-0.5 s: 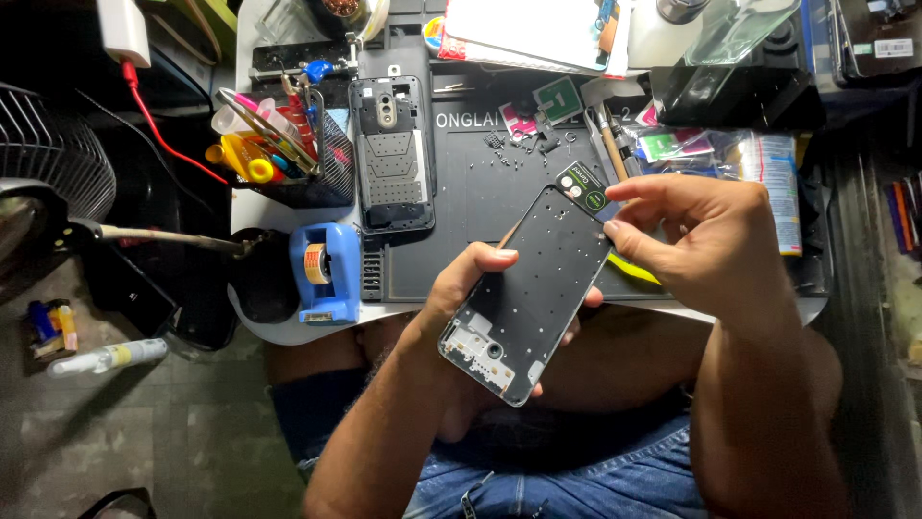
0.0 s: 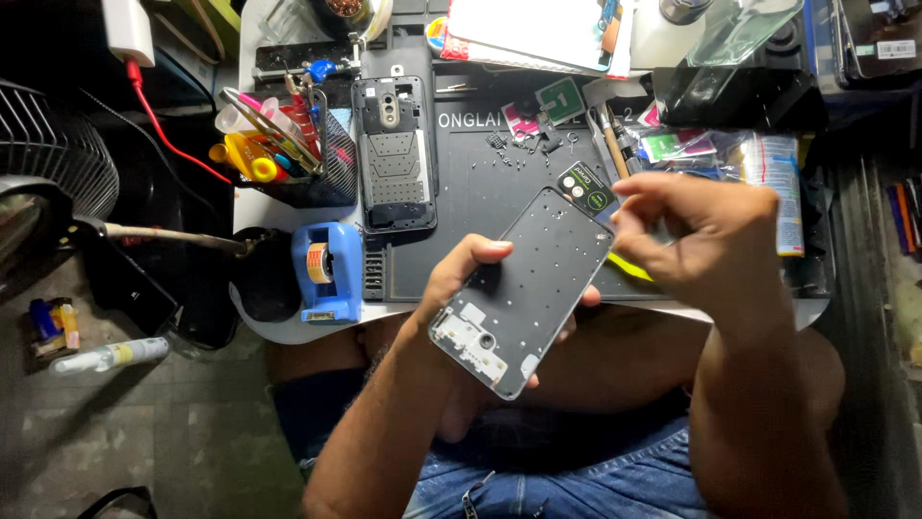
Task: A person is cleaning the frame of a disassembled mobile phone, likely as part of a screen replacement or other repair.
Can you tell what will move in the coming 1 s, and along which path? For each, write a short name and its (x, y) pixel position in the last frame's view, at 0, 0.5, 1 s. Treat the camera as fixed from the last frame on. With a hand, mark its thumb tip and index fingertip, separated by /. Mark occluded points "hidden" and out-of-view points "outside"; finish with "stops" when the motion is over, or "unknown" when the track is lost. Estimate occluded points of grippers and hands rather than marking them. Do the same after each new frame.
left hand: (510, 245)/(591, 261) (498, 241)/(588, 247) (499, 237)/(586, 240)
right hand: (619, 217)/(619, 190) (662, 206)/(642, 178) (662, 214)/(632, 207)

